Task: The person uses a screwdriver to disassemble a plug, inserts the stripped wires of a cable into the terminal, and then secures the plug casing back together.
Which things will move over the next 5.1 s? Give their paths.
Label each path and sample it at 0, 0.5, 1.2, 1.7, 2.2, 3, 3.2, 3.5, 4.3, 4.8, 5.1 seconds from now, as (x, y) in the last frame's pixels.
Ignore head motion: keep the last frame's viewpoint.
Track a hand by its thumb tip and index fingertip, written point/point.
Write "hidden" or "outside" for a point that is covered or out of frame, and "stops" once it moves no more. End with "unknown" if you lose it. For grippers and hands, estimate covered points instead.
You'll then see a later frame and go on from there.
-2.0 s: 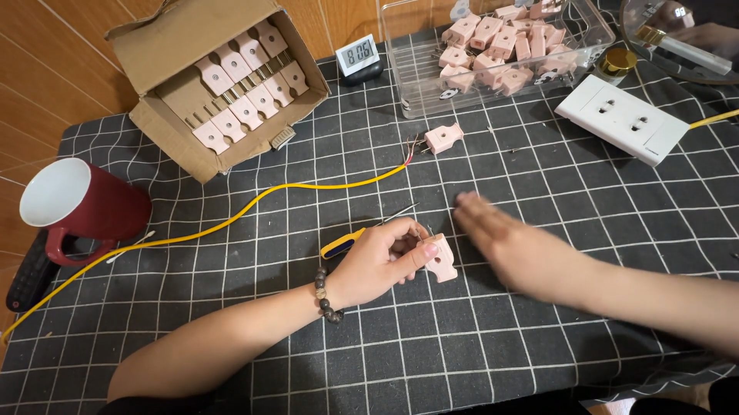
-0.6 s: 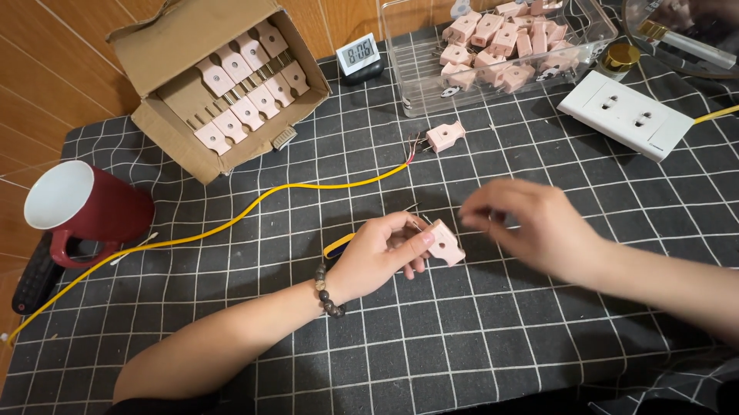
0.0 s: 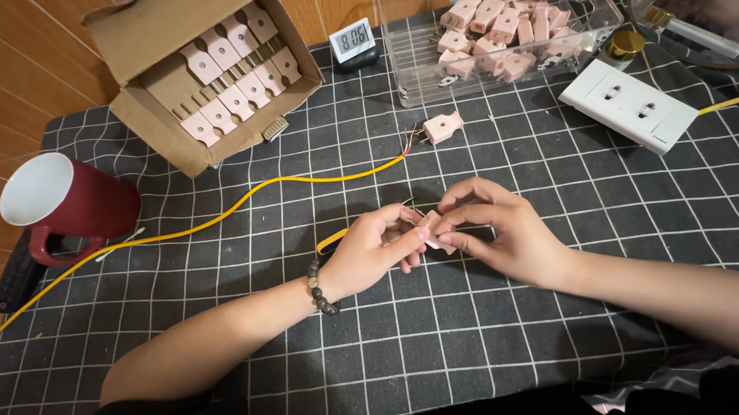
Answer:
pink two-pin plug: (435, 231) (434, 230) (438, 232) (438, 232) (439, 244) (434, 235) (435, 237) (442, 235) (453, 195) stops
yellow and blue screwdriver: (338, 239) (338, 239) (338, 239) (338, 239) (338, 239) (338, 239) (338, 239) (338, 239) (353, 192) (392, 234) (395, 235)
left hand: (426, 233)/(430, 229) (424, 235)/(428, 232) (420, 229)/(426, 230) (420, 231)/(426, 232) (426, 233)/(431, 236) (419, 226)/(421, 230) (426, 235)/(423, 234) (426, 231)/(425, 228) (359, 214)/(360, 187) (393, 245)/(382, 235) (396, 244)/(381, 241)
right hand: (441, 235)/(439, 230) (444, 236)/(439, 233) (461, 204)/(458, 192) (467, 215)/(473, 215) (440, 232)/(435, 242) (438, 243)/(425, 236) (433, 254)/(425, 236) (440, 252)/(433, 236) (454, 217)/(445, 202) (453, 222)/(447, 206) (453, 224)/(448, 207)

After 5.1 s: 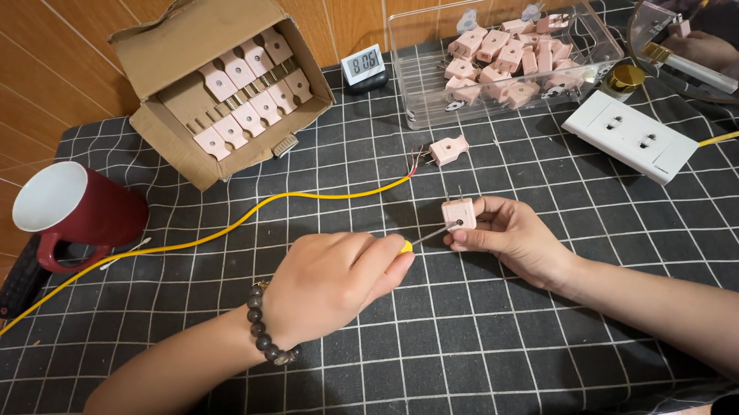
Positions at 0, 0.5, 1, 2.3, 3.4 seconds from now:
pink two-pin plug: (458, 216) (459, 217) (461, 215) (457, 215) (468, 195)
yellow and blue screwdriver: (404, 247) (421, 257) (412, 249) (416, 259) (396, 211)
left hand: (404, 256)/(390, 253) (413, 261)/(414, 274) (410, 255)/(413, 250) (426, 273)/(440, 274) (402, 228)/(397, 205)
right hand: (459, 239)/(454, 222) (455, 241)/(461, 227) (458, 238)/(468, 225) (454, 237)/(465, 227) (466, 213)/(469, 204)

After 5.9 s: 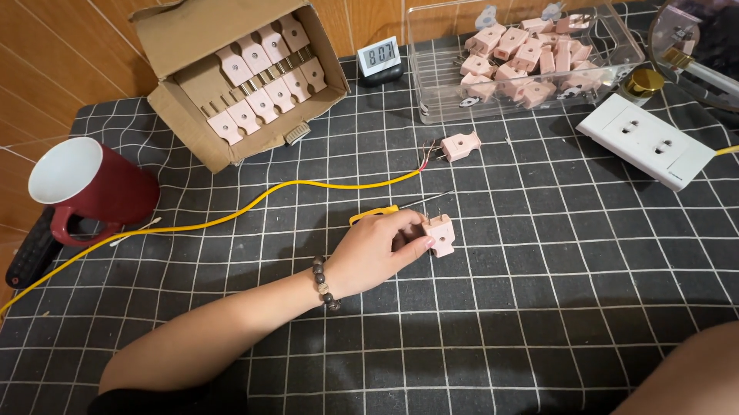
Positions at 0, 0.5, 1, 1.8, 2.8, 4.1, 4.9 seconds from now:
pink two-pin plug: (440, 235) (441, 238) (442, 239) (437, 237) (486, 177) (481, 180) (494, 173)
yellow and blue screwdriver: (387, 210) (387, 210) (387, 210) (387, 210) (377, 175) (411, 222) (405, 215)
left hand: (428, 239)/(427, 232) (428, 242)/(426, 234) (428, 243)/(429, 234) (428, 244)/(428, 235) (392, 182)/(392, 160) (415, 229)/(414, 216) (406, 220)/(406, 206)

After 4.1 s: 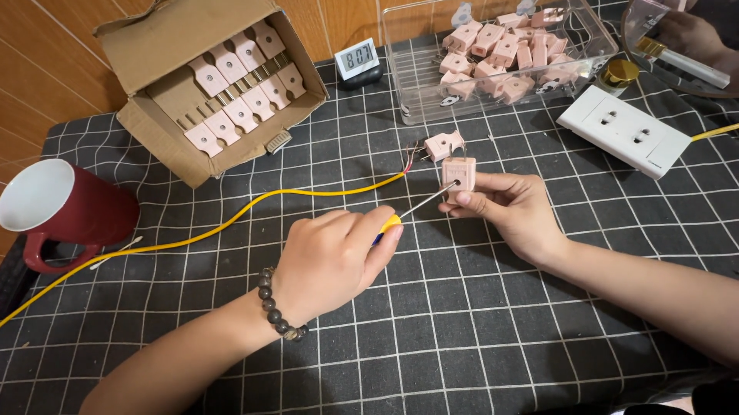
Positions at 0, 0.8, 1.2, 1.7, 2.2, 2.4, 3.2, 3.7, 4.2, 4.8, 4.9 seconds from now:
pink two-pin plug: (458, 176) (471, 168) (424, 231) (184, 87) (182, 87) stops
pink two-pin plug: (443, 144) (443, 144) (443, 144) (443, 144) (443, 144) (443, 144) (443, 144) (443, 144) (458, 137) (448, 202) (460, 194)
yellow and blue screwdriver: (390, 224) (388, 215) (380, 216) (369, 218) stops
left hand: (394, 230)/(392, 218) (388, 221)/(387, 206) (412, 247)/(412, 220) (190, 81)/(182, 84) (187, 108)/(195, 97) (190, 105)/(196, 95) (234, 121)/(219, 113) (243, 117)/(234, 116) (451, 153)/(454, 125) (419, 237)/(420, 219) (388, 241)/(396, 219)
right hand: (453, 195)/(449, 172) (458, 189)/(459, 166) (433, 256)/(431, 224) (428, 249)/(415, 240) (424, 256)/(413, 248) (421, 262)/(417, 253) (423, 252)/(416, 251) (422, 257)/(416, 256) (444, 214)/(451, 235) (457, 212)/(431, 197) (464, 204)/(440, 187)

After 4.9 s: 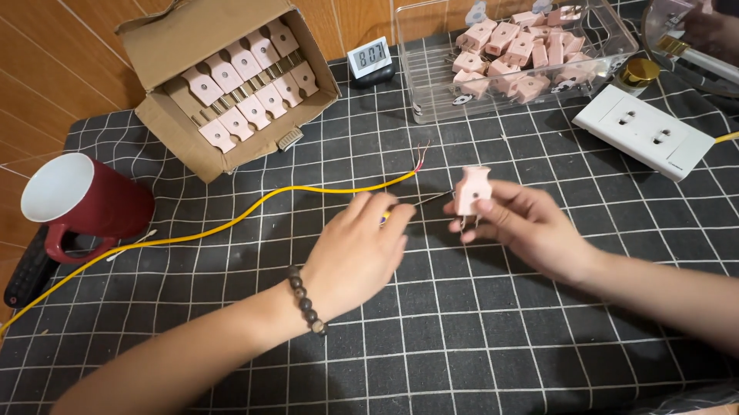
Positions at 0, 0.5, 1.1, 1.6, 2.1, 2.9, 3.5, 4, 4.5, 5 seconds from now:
yellow and blue screwdriver: (387, 214) (382, 187) (393, 220) (399, 224) (396, 210) stops
left hand: (399, 238)/(408, 217) (366, 201)/(383, 184) (397, 229)/(414, 212) (391, 223)/(404, 214) (387, 212)/(403, 203) (390, 214)/(404, 196) (379, 205)/(393, 186) (389, 211)/(394, 183) (390, 208)/(400, 185) (385, 203)/(395, 194)
right hand: (477, 203)/(453, 187) (497, 192)/(462, 179) (501, 200)/(466, 184) (488, 219)/(474, 182) (491, 216)/(478, 190) (487, 212)/(478, 182) (483, 220)/(477, 185) stops

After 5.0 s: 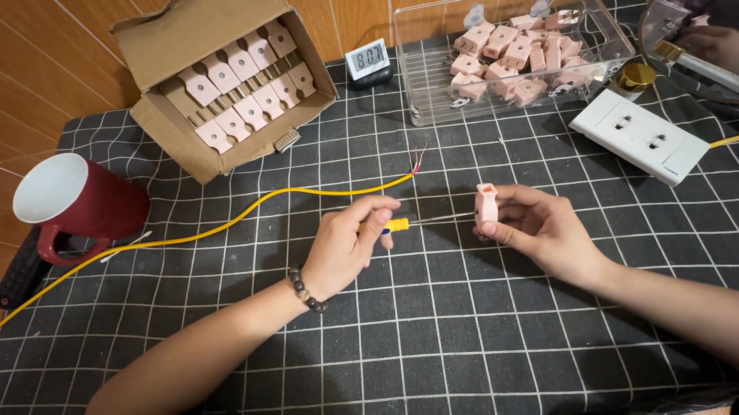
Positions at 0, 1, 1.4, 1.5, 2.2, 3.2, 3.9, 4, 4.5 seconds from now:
pink two-pin plug: (486, 206) (488, 204) (500, 196) (492, 199) (497, 197) (529, 162) (527, 164) (527, 164) (504, 175)
small metal screw: hidden hidden hidden hidden hidden (474, 208) (459, 178) stops
left hand: (389, 216)/(398, 205) (396, 221)/(406, 210) (401, 222)/(407, 205) (404, 226)/(411, 208) (402, 226)/(408, 209) stops
right hand: (486, 230)/(480, 197) (485, 226)/(479, 198) (488, 216)/(489, 193) (484, 219)/(481, 194) (489, 221)/(497, 179) (525, 178)/(531, 144) (477, 229)/(467, 199) (477, 229)/(467, 197) (505, 198)/(495, 177)

